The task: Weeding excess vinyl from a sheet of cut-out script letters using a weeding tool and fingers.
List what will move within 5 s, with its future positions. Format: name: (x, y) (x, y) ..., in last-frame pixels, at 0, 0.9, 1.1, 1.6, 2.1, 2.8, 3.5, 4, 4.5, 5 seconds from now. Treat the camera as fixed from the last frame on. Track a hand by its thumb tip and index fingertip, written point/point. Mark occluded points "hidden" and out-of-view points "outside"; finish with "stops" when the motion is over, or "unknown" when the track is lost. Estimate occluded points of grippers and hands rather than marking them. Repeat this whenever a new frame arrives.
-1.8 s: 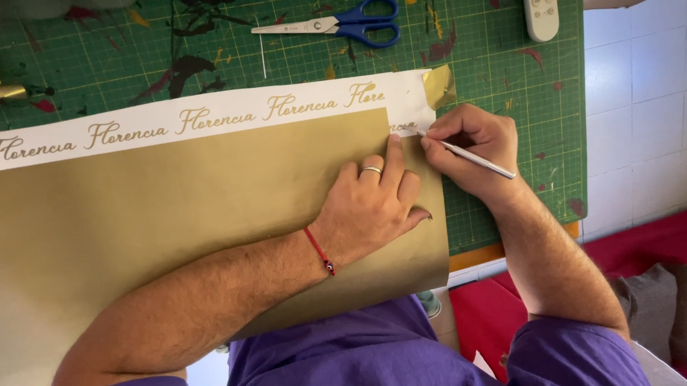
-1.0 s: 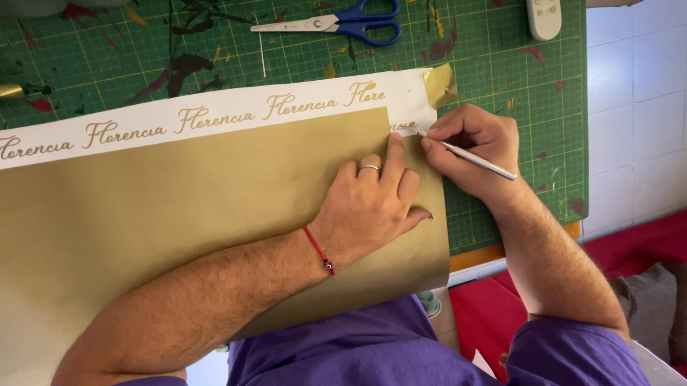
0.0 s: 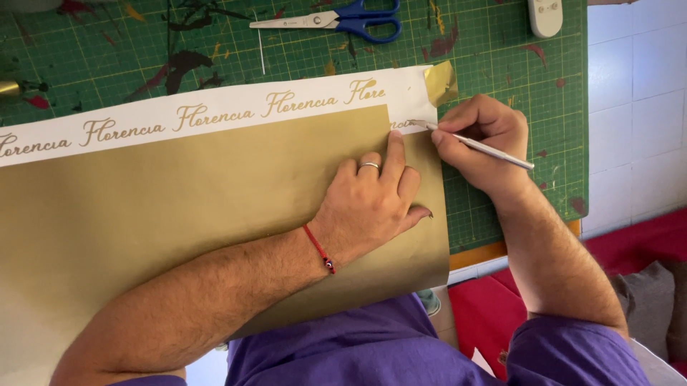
silver craft knife: (479, 146) (474, 151) (473, 152) (475, 153) (470, 154) (471, 153) (469, 153) (482, 146) (490, 141) (489, 135)
left hand: (425, 211)/(396, 179) (427, 211)/(396, 177) (426, 211)/(395, 177) (427, 211)/(396, 176) (427, 211)/(397, 174) (427, 212)/(396, 175) (426, 212)/(397, 174) (425, 211)/(398, 172) (425, 213)/(402, 158) (401, 178)/(392, 136)
right hand: (434, 134)/(448, 133) (428, 137)/(441, 137) (427, 137)/(440, 137) (427, 138)/(440, 138) (424, 139)/(437, 139) (425, 139)/(438, 138) (424, 140)/(437, 140) (436, 134)/(451, 131) (446, 130)/(461, 129) (430, 144)/(447, 119)

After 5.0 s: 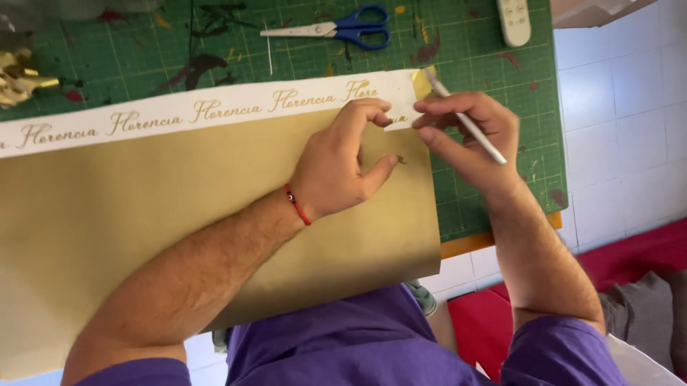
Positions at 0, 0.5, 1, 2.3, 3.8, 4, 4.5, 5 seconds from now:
silver craft knife: (467, 121) (451, 122) (448, 125) (472, 93) (503, 92) (522, 100) (511, 63) (513, 70)
small gold vinyl scrap: (423, 83) (423, 83) (423, 83) (426, 84) (464, 70) (465, 75) (462, 69) (463, 63)
gold vinyl sheet with script lettering: (210, 207) (210, 207) (210, 207) (210, 207) (206, 215) (212, 223) (211, 216) (215, 213)
left hand: (392, 162)/(382, 123) (391, 159)/(393, 120) (386, 134)/(387, 134) (361, 111)/(359, 105) (340, 201)/(320, 132) (347, 196)/(320, 127) (348, 191)/(325, 122) (349, 191)/(325, 121)
right hand: (417, 132)/(430, 109) (400, 128)/(419, 118) (396, 136)/(415, 122) (430, 97)/(443, 76) (478, 74)/(484, 74) (505, 68)/(487, 68) (472, 65)/(483, 58) (485, 54)/(489, 52)

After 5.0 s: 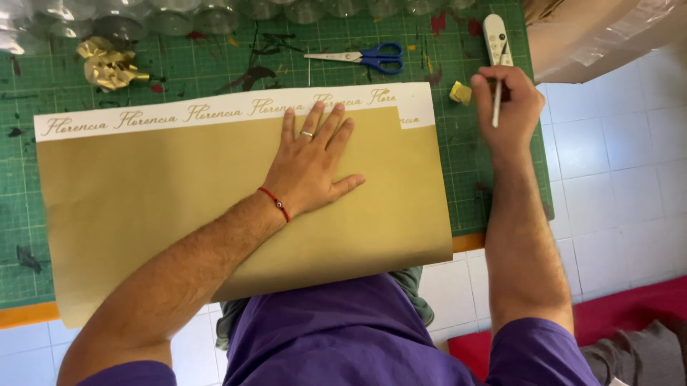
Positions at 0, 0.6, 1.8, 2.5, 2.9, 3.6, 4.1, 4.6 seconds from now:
silver craft knife: (498, 93) (451, 125) (452, 124) (454, 127) stops
left hand: (363, 181)/(348, 123) (373, 174)/(359, 123) (398, 129)/(398, 112) (397, 129)/(395, 118) (394, 127)/(392, 120) (393, 121)/(388, 119) (392, 117)/(391, 117) (391, 112)/(392, 115)
right hand: (476, 80)/(479, 80) (429, 121)/(434, 115) (424, 120)/(437, 121) (430, 126)/(441, 124) (430, 126)/(441, 125) (428, 129)/(441, 129) (427, 130)/(440, 130) (434, 129)/(447, 128)

